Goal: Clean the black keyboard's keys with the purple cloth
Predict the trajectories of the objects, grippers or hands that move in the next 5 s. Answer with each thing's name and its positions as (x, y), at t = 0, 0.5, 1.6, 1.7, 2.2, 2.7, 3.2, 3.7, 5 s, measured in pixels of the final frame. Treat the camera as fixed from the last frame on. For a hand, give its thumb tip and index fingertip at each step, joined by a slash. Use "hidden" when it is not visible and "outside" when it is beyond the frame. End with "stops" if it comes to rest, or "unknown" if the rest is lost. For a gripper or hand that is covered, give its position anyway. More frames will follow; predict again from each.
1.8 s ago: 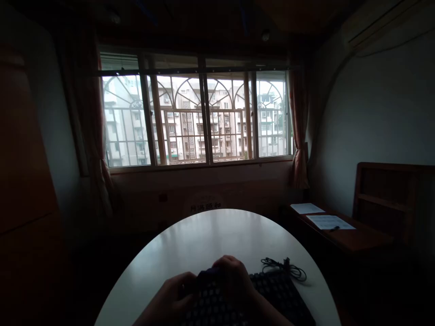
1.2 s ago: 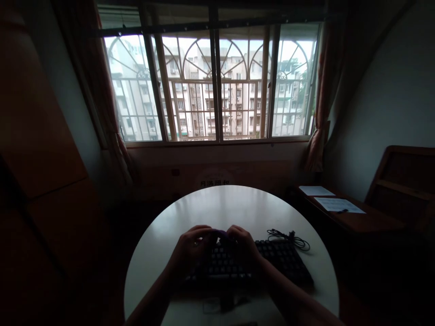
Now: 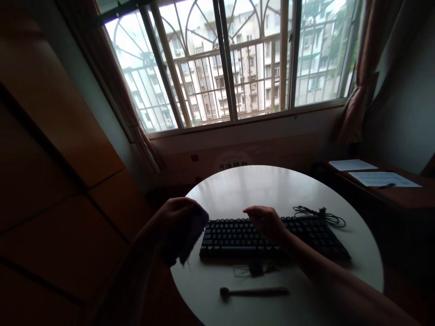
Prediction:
purple cloth: (188, 232) (209, 219) stops
left hand: (195, 207)/(199, 209) (212, 210)/(212, 214) (212, 220)/(213, 216) (212, 219)/(214, 216) stops

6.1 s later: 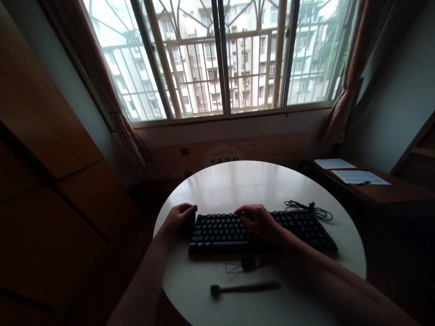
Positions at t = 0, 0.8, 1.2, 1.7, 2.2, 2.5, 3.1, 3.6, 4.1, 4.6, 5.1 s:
purple cloth: (189, 222) (187, 214) (186, 213) (187, 219) (177, 225) (196, 221) (194, 220) (188, 224) (190, 218) (191, 219) (200, 218)
left hand: (198, 207)/(197, 212) (186, 201)/(186, 195) (182, 203)/(182, 199) (186, 203)/(186, 207) (186, 203)/(185, 206) (202, 210)/(200, 211) (201, 213)/(200, 215) (185, 212)/(186, 211) (188, 202)/(185, 201) (183, 207)/(180, 205) (201, 209)/(198, 204)

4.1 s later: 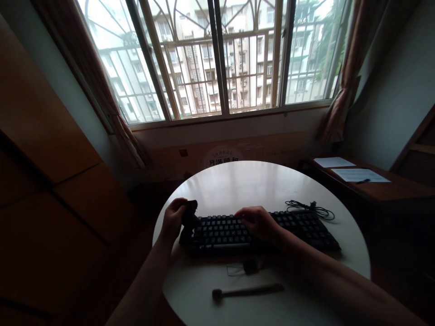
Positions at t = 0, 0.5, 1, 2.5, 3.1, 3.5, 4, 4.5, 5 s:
purple cloth: (190, 220) (191, 221) (200, 220) (201, 218) (208, 220) (208, 219) (213, 217) (215, 208) (221, 216)
left hand: (188, 204)/(184, 203) (183, 209)/(180, 207) (201, 211)/(198, 206) (204, 209)/(204, 209) (212, 217)/(213, 216) (213, 217)/(213, 217) (223, 207)/(223, 209) (218, 200)/(220, 201) (231, 209)/(236, 209)
right hand: (242, 221)/(234, 219) (241, 220)/(234, 219) (241, 220)/(234, 219) (258, 197)/(251, 196) (256, 202)/(249, 200) (255, 202)/(247, 201) (252, 205)/(246, 205) (249, 208)/(241, 205) (233, 222)/(234, 218)

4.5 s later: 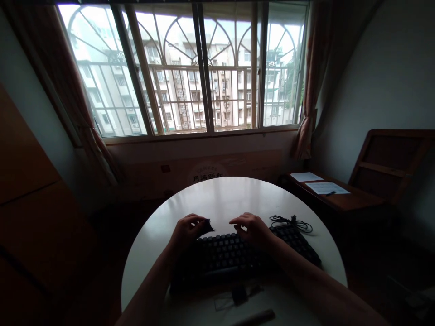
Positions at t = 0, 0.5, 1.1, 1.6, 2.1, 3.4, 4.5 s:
purple cloth: (201, 231) (209, 239) (217, 234) (246, 222) hidden (235, 235) (233, 240)
left hand: (205, 221)/(207, 221) (219, 230)/(224, 230) (207, 219)/(211, 213) (178, 209)/(184, 207) (168, 209)/(180, 207) stops
right hand: (237, 228)/(229, 225) (222, 245)/(222, 241) (238, 224)/(234, 224) (263, 203)/(261, 207) unknown

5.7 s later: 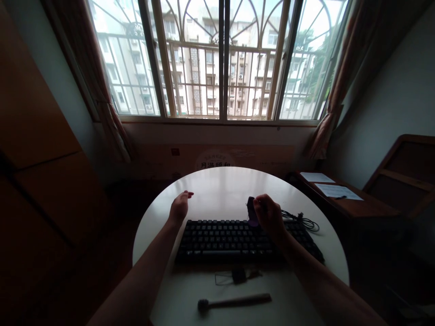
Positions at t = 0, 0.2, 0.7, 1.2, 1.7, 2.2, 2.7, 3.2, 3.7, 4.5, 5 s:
purple cloth: (253, 214) (248, 214) stops
right hand: (255, 202)/(255, 206) (252, 203)/(251, 202) (244, 210)/(238, 203) (246, 208)/(247, 211) (250, 204)/(253, 208) stops

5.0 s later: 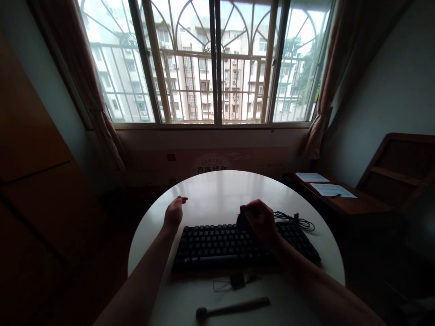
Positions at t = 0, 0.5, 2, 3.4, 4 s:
purple cloth: (243, 220) (241, 217) (216, 234) (211, 236) (210, 235)
left hand: (179, 197)/(187, 200) (184, 197)/(190, 201) (198, 208)/(200, 215) (203, 213)/(203, 217) (203, 213)/(202, 217)
right hand: (245, 209)/(247, 211) (244, 208)/(246, 210) (209, 228)/(206, 226) stops

